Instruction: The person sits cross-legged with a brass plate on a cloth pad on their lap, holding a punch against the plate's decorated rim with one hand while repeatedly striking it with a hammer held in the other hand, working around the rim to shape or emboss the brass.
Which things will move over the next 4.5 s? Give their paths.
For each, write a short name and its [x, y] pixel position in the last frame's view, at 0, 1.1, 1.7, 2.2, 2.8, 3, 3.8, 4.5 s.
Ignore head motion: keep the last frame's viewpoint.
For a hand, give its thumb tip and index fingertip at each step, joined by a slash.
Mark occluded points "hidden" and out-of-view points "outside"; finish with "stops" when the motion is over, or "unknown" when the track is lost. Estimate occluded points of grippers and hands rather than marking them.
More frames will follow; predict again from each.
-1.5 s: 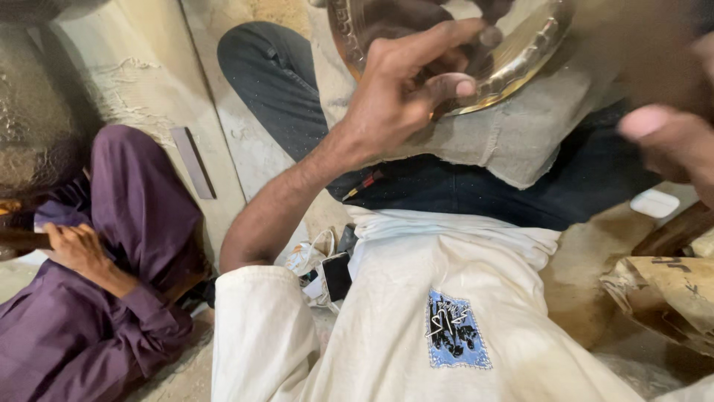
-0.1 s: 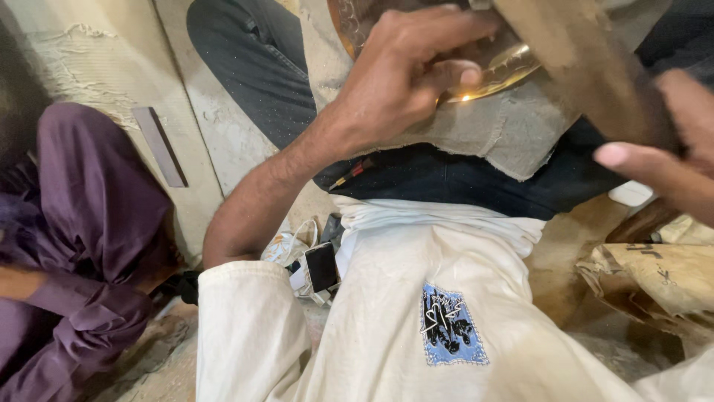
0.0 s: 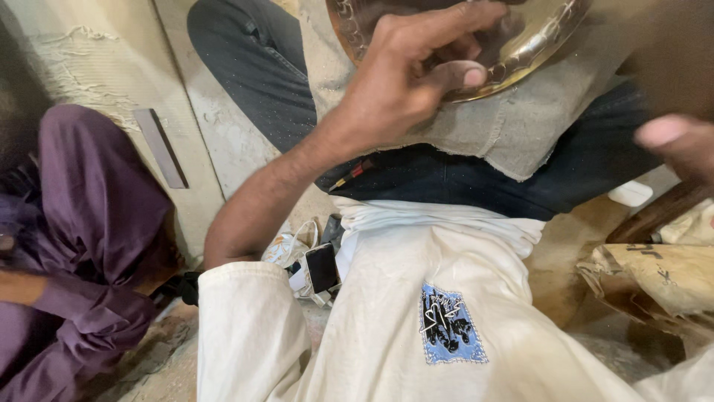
small steel punch: [500, 31] [473, 26] [492, 32] [488, 25] [500, 34] [493, 27] [488, 24] [496, 31]
flat wooden hammer stick: [675, 56] [655, 49] [675, 58] [628, 48] [697, 39] [651, 42] [683, 43] [641, 49]
left hand: [482, 73]/[501, 8] [467, 68]/[476, 1] [474, 67]/[486, 12] [477, 69]/[488, 10] [478, 75]/[493, 15] [484, 67]/[494, 4] stops
right hand: [628, 145]/[635, 117] [609, 117]/[608, 91] [602, 143]/[619, 89] [607, 145]/[628, 110] [612, 132]/[620, 81] [616, 129]/[620, 72] [629, 129]/[633, 67] [620, 137]/[634, 99]

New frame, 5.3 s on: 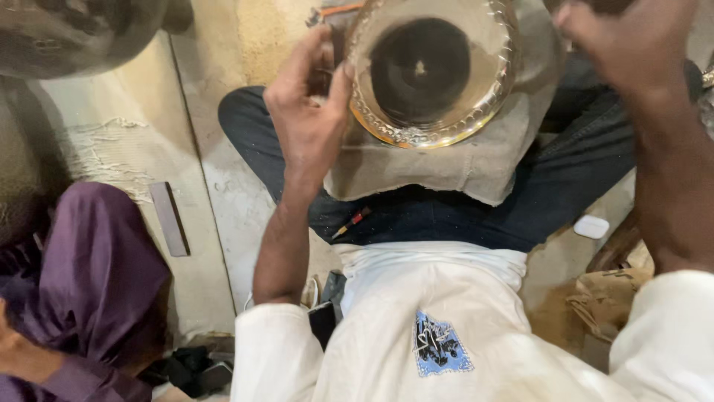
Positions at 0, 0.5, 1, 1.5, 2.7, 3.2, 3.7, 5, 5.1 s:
round brass plate: [431, 65] [439, 60] [421, 78] stops
small steel punch: [337, 45] outside [327, 51] [417, 124] [423, 123] [423, 125] [429, 128] stops
flat wooden hammer stick: [580, 7] outside [532, 68] [512, 130] [483, 163] [478, 167] [498, 164] [542, 166] [548, 163]
left hand: [354, 71]/[333, 29] [370, 6]/outside [305, 58]/[302, 37] [402, 145]/[420, 106] [405, 142]/[426, 101] [404, 142]/[428, 103] [407, 144]/[434, 111] [418, 145]/[435, 103] [417, 145]/[435, 105]
right hand: [569, 33]/[582, 19] [530, 8]/[547, 5] unknown

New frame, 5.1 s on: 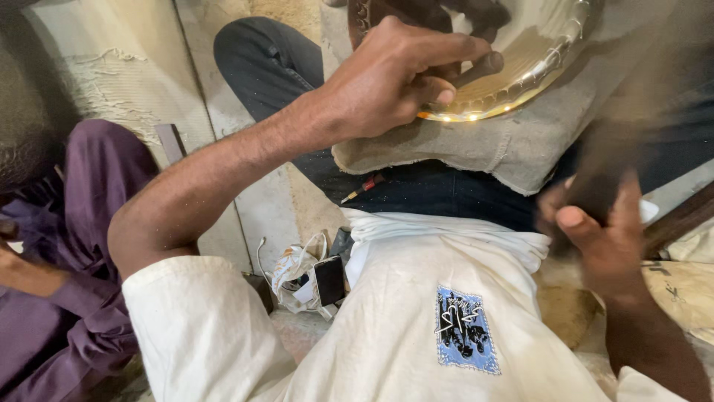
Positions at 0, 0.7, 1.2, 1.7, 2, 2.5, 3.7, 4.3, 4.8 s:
flat wooden hammer stick: [619, 128] [536, 124] [633, 137] [550, 114] [655, 136] [660, 138] [561, 83] [554, 75] [650, 85]
left hand: [453, 95]/[484, 42] [447, 96]/[486, 55] [447, 97]/[493, 62] [459, 103]/[482, 48] [460, 95]/[487, 43] [462, 96]/[488, 43] [456, 97]/[491, 47] [457, 95]/[473, 44] [454, 92]/[477, 37]
right hand: [544, 218]/[551, 200] [546, 227]/[558, 212] [546, 220]/[558, 208] [563, 214]/[577, 199] [568, 218]/[590, 202] [571, 220]/[586, 204] [610, 175]/[646, 125] [591, 148]/[644, 83] [610, 155]/[670, 99]

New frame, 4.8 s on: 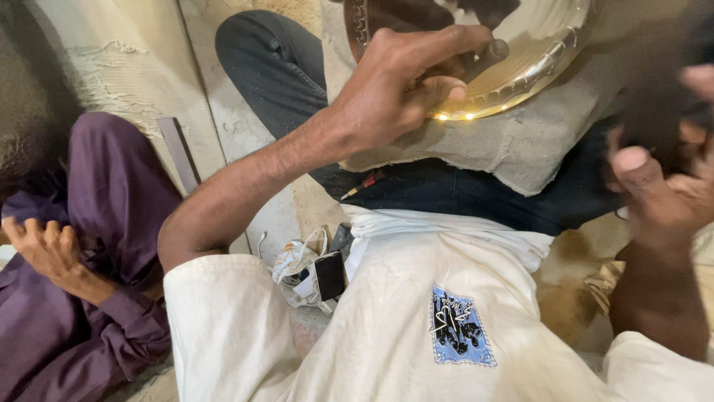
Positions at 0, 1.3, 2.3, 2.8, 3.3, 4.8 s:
small steel punch: [484, 60] [489, 71] [478, 53] [483, 57] [487, 65] [495, 81]
flat wooden hammer stick: [658, 84] [588, 95] [655, 64] [573, 66] [640, 76] [564, 72]
left hand: [458, 90]/[483, 34] [464, 95]/[488, 47] [463, 82]/[473, 33] [467, 85]/[480, 32] [460, 88]/[480, 39] [471, 101]/[506, 50]
right hand: [615, 155]/[678, 99] [587, 177]/[638, 111] [588, 128]/[644, 41] [585, 140]/[643, 55] [585, 153]/[639, 73] [605, 152]/[670, 86]

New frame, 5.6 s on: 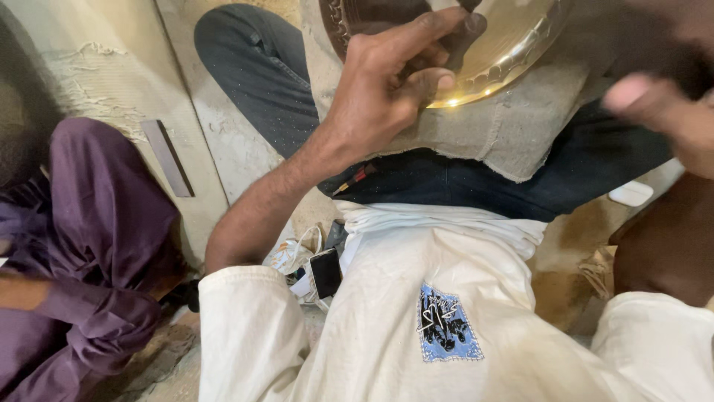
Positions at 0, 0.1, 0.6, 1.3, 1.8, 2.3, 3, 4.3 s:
small steel punch: [466, 36] [465, 36] [467, 37] [475, 40] [491, 44] [490, 37] [485, 40] [499, 37]
flat wooden hammer stick: [669, 39] [628, 39] [627, 53] [608, 43] [665, 42] [713, 39] [590, 48] [661, 32]
left hand: [455, 77]/[461, 14] [455, 77]/[459, 14] [455, 74]/[465, 9] [456, 74]/[468, 12] [473, 83]/[488, 17] [471, 78]/[481, 13] [475, 75]/[478, 14] [483, 77]/[493, 6]
right hand: [600, 110]/[642, 40] [599, 109]/[638, 39] [606, 107]/[642, 40] [608, 104]/[647, 36] [638, 95]/[682, 25] [632, 97]/[671, 18] [625, 109]/[662, 18] [638, 106]/[689, 22]

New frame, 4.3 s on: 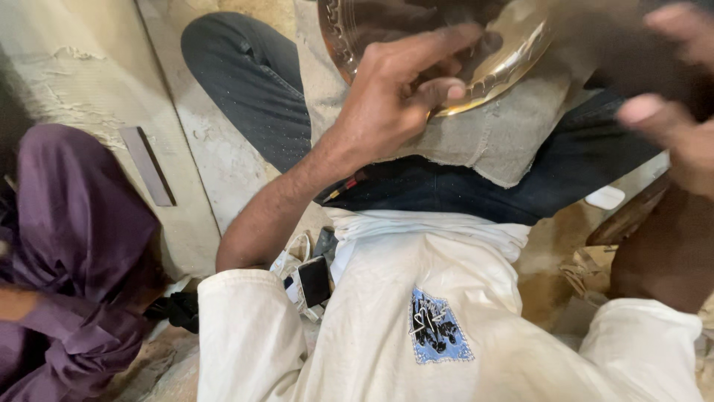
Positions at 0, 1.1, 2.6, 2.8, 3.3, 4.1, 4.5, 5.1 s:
small steel punch: [482, 51] [478, 45] [451, 52] [448, 50] [456, 48] [466, 54] [478, 54] [477, 50]
flat wooden hammer stick: [625, 50] [582, 47] [597, 56] [637, 48] [625, 53] [653, 52] [653, 49] hidden
left hand: [467, 88]/[476, 23] [468, 83]/[473, 24] [445, 93]/[454, 36] [448, 90]/[449, 28] [450, 87]/[451, 31] [453, 89]/[462, 40] [468, 93]/[473, 36] [471, 90]/[475, 36]
right hand: [606, 117]/[648, 42] [618, 100]/[653, 26] [588, 111]/[613, 43] [587, 100]/[599, 53] [595, 103]/[583, 97] [577, 111]/[571, 104] [616, 116]/[620, 75] [608, 110]/[625, 36]

